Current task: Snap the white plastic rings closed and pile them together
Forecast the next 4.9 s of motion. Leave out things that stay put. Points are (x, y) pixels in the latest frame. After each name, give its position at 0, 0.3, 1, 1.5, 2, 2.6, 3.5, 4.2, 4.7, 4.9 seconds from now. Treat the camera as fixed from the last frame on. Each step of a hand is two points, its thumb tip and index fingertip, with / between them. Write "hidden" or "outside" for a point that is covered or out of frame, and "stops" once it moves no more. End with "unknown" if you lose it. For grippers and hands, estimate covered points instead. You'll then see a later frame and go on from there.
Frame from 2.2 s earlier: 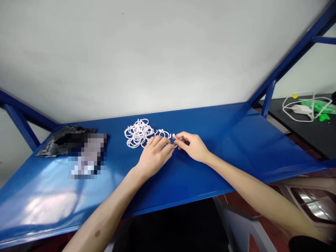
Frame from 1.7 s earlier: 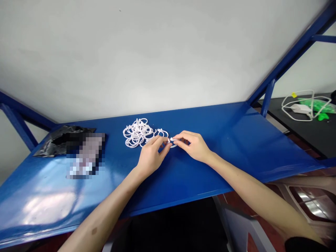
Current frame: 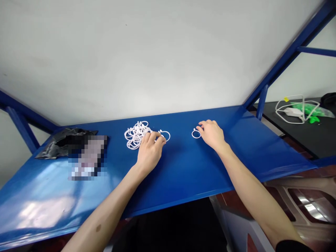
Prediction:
white plastic ring: (165, 137) (174, 142) (175, 144) (174, 148) (173, 151) (202, 128) stops
white plastic ring: hidden (159, 139) (159, 139) (159, 139) (159, 139) (159, 139) (173, 141) (175, 149) (176, 153) (181, 141)
left hand: (164, 140)/(165, 141) (172, 147)/(174, 149) (172, 146)/(170, 144) (170, 143)/(172, 145) (168, 147)/(172, 148) (161, 142)/(162, 141) (173, 148)/(174, 148) (171, 144)/(170, 152) (170, 147)/(171, 155) (168, 144)/(169, 143)
right hand: (197, 127)/(197, 125) (194, 133)/(193, 128) (176, 141)/(174, 140) (175, 143)/(175, 144) (173, 148)/(173, 151) (200, 124)/(200, 126) (177, 140)/(174, 139) (175, 145)/(172, 146) (174, 149)/(172, 150) (178, 139)/(176, 140)

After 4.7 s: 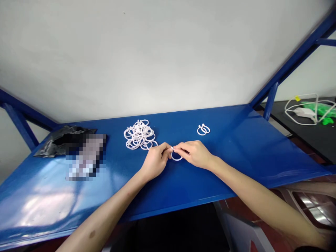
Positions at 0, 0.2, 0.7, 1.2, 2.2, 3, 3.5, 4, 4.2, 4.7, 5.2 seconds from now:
white plastic ring: (177, 155) (183, 142) (210, 128) (210, 128) (211, 129) hidden hidden hidden hidden hidden hidden
white plastic ring: hidden hidden hidden (161, 132) (176, 151) (197, 129) (202, 131) stops
white plastic ring: hidden hidden hidden hidden hidden hidden hidden (174, 142) (176, 143) (176, 152) (185, 138)
left hand: (171, 148)/(171, 156) (169, 145)/(170, 143) (147, 134)/(148, 134) (160, 138)/(162, 138) (172, 145)/(173, 147) (150, 132)/(152, 127) (149, 132)/(149, 132) (170, 149)/(172, 147) (173, 150)/(173, 148) (169, 148)/(172, 152) (167, 144)/(165, 141)
right hand: (175, 150)/(173, 151) (180, 140)/(177, 140) (211, 124)/(209, 126) (210, 118)/(207, 119) (175, 146)/(174, 148) (198, 124)/(195, 125) (215, 125)/(213, 126) (178, 140)/(177, 137) (177, 141)/(174, 139) (174, 149)/(172, 150) (185, 133)/(183, 133)

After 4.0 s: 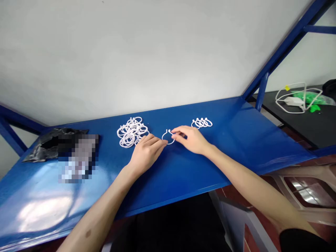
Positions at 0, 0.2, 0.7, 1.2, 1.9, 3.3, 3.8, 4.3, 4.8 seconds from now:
white plastic ring: (168, 138) (170, 138) (170, 148) (179, 133) (211, 120) (207, 119) (207, 119) (207, 119) hidden
white plastic ring: hidden hidden hidden hidden hidden (166, 136) (170, 144) (170, 149) (202, 116)
left hand: (165, 144)/(167, 143) (168, 145)/(168, 144) (164, 144)/(167, 148) (162, 140)/(160, 138) (153, 141)/(157, 140) (164, 144)/(170, 143) (167, 142)/(166, 139) (166, 144)/(167, 146) (155, 142)/(152, 140)
right hand: (173, 135)/(171, 133) (171, 136)/(169, 135) (169, 144)/(168, 146) (179, 129)/(177, 128) (214, 118)/(213, 119) (174, 131)/(172, 132) (171, 138)/(168, 140) (171, 146)/(167, 144) (204, 112)/(202, 111)

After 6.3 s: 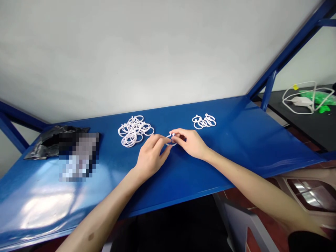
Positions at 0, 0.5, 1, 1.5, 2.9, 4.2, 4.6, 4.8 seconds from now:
white plastic ring: (171, 140) (169, 145) (170, 148) (196, 120) hidden hidden hidden hidden
white plastic ring: hidden hidden hidden hidden (168, 138) (174, 143) (172, 146) (171, 147)
left hand: (169, 145)/(170, 143) (168, 140)/(168, 141) (165, 144)/(166, 150) (155, 135)/(154, 130) (171, 145)/(170, 145) (169, 141)/(169, 144) (167, 142)/(167, 144) (166, 143)/(168, 145)
right hand: (172, 137)/(168, 135) (170, 142)/(171, 143) (173, 144)/(168, 147) (198, 115)/(193, 115) (170, 138)/(169, 139) (174, 136)/(171, 139) (171, 142)/(169, 144) (171, 145)/(168, 148)

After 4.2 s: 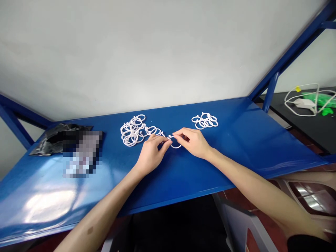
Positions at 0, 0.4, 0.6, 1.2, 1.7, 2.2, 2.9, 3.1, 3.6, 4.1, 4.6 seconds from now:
white plastic ring: (175, 142) (173, 145) (173, 146) (205, 117) hidden hidden hidden hidden hidden hidden hidden
white plastic ring: (158, 133) (158, 133) (158, 133) (158, 133) (159, 137) (171, 138) (171, 140) (171, 143) (172, 144) (206, 120) hidden
left hand: (170, 141)/(170, 144) (169, 141)/(169, 144) (168, 142)/(169, 145) (164, 141)/(163, 138) (161, 140)/(161, 142) (174, 147)/(175, 147) (168, 137)/(167, 137) (169, 139)/(168, 140) (170, 141)/(170, 142) (159, 138)/(158, 137) (161, 138)/(161, 140)
right hand: (176, 136)/(173, 138) (173, 141)/(171, 144) (172, 144)/(169, 147) (207, 113)/(205, 113) (200, 114)/(199, 116) (173, 137)/(176, 144) (174, 140)/(171, 138) (174, 141)/(172, 141) (172, 143)/(171, 145) (203, 114)/(203, 118) (200, 114)/(199, 114)

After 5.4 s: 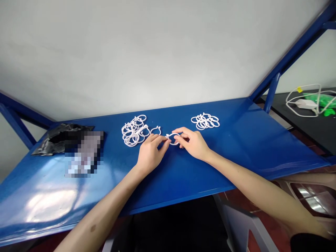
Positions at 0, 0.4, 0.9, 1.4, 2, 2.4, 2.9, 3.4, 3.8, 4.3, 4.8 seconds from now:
white plastic ring: (174, 139) (170, 139) (171, 145) (215, 115) (215, 119) hidden hidden hidden hidden hidden hidden
white plastic ring: (155, 132) (155, 132) (155, 132) (155, 132) (155, 132) (161, 132) (172, 138) (174, 143) (174, 148) (172, 147) (195, 127)
left hand: (169, 140)/(168, 143) (167, 137)/(168, 136) (167, 142)/(169, 145) (160, 137)/(157, 132) (158, 138)/(158, 136) (163, 137)/(163, 139) (175, 147)/(176, 148) (171, 139)/(171, 141) (170, 143)/(171, 147) (169, 142)/(171, 144) (152, 135)/(149, 134)
right hand: (175, 136)/(172, 134) (173, 139)/(172, 136) (173, 145)/(170, 147) (218, 111)/(216, 111) (214, 116)/(213, 115) (190, 121)/(187, 123) (174, 137)/(172, 137) (174, 138)/(169, 137) (176, 143)/(168, 142) (174, 144)/(168, 139) (194, 123)/(189, 120)

